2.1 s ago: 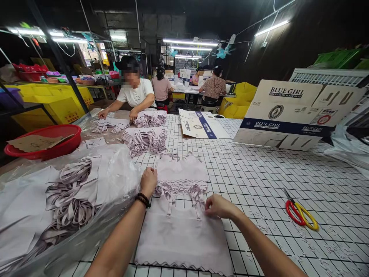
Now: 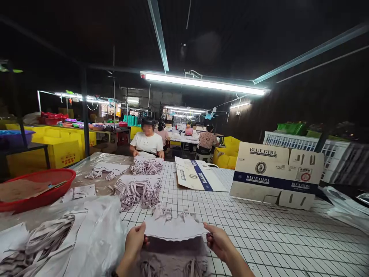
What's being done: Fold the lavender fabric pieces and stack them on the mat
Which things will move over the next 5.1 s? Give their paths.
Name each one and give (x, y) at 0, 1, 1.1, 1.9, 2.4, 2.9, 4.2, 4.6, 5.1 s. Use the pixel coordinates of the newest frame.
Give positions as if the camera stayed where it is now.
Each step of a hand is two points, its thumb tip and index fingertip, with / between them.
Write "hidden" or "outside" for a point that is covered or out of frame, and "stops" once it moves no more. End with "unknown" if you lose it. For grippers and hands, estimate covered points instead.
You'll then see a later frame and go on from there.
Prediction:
lavender scalloped camisole piece: (175, 227) outside outside outside outside outside outside stops
left hand: (144, 223)/(144, 229) outside outside outside outside outside (142, 256)/(143, 248) (142, 242)/(139, 235) (143, 241)/(142, 241)

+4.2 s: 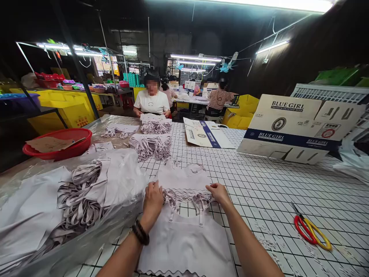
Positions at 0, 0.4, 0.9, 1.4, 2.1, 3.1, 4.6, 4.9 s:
lavender scalloped camisole piece: (183, 179) (183, 179) (183, 179) (186, 173) (186, 231) (186, 250) (186, 243) (186, 243)
left hand: (161, 189)/(161, 185) (159, 182)/(157, 177) (161, 181)/(159, 181) (160, 170)/(160, 173) (150, 229)/(145, 238) (148, 238)/(142, 239) (164, 173)/(163, 178) (161, 174)/(161, 181)
right hand: (208, 186)/(211, 188) (206, 186)/(208, 183) (203, 179)/(205, 180) (207, 174)/(211, 175) (224, 242)/(231, 257) (225, 239)/(237, 255) (208, 174)/(210, 177) (219, 180)/(221, 181)

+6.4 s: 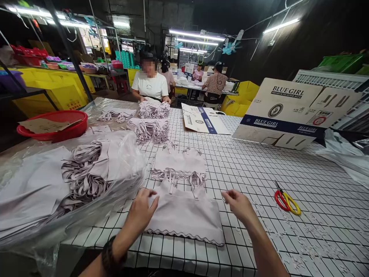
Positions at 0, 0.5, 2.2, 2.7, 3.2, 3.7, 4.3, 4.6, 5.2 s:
lavender scalloped camisole piece: (180, 161) (181, 160) (182, 161) (185, 158) (166, 186) (182, 209) (183, 213) stops
left hand: (156, 194)/(156, 193) (159, 162)/(155, 160) (161, 162)/(158, 162) (160, 154)/(160, 157) (158, 183)/(150, 189) (152, 204)/(148, 211) (148, 208)/(144, 216) (148, 210)/(143, 216) (161, 161)/(159, 160)
right hand: (222, 193)/(224, 198) (201, 167)/(204, 167) (200, 165)/(202, 168) (207, 156)/(208, 158) unknown

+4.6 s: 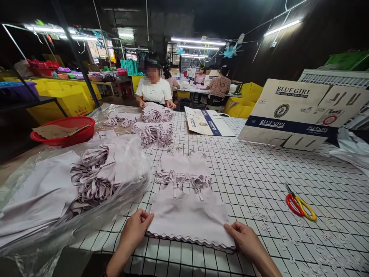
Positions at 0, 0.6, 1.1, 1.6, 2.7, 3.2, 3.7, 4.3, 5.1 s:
lavender scalloped camisole piece: (184, 165) (185, 165) (187, 166) (187, 167) (190, 162) (190, 204) (189, 221) stops
left hand: (153, 214)/(148, 222) (165, 164)/(163, 164) (165, 165)/(161, 164) (163, 161)/(162, 163) (166, 156)/(166, 159) (161, 190)/(159, 193) (154, 210)/(151, 216) (165, 172)/(166, 170) (160, 163)/(158, 163)
right hand: (223, 225)/(233, 236) (206, 172)/(207, 173) (210, 173)/(211, 172) (208, 164)/(209, 166) (212, 160)/(212, 163) (223, 196)/(224, 202) (226, 219)/(229, 228) (212, 174)/(212, 177) (209, 171)/(209, 171)

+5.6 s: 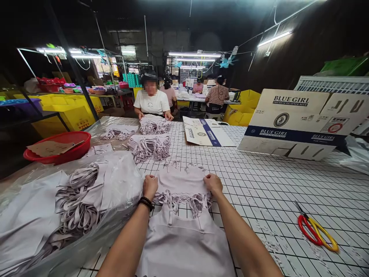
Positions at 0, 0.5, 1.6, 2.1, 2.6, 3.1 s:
lavender scalloped camisole piece: (182, 182) (182, 183) (184, 175) (183, 240) (185, 253) (185, 254)
left hand: (156, 178)/(153, 178) (156, 177)/(155, 180) (157, 170)/(158, 173) (144, 231)/(141, 238) (143, 240)/(139, 249) (144, 238)/(140, 242)
right hand: (205, 179)/(205, 180) (207, 178)/(207, 180) (213, 176)/(216, 179) (224, 250)/(229, 261) (228, 267)/outside (229, 269)/outside

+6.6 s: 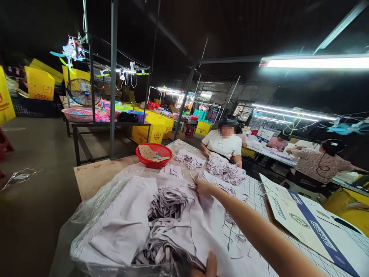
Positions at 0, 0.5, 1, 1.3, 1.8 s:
clear plastic bag: (144, 231) (144, 231) (144, 231) (144, 231) (150, 240)
right hand: (200, 191)/(196, 187) (197, 191)/(193, 187) (193, 187)/(191, 187) (205, 205)/(198, 189) (243, 267)/(232, 261)

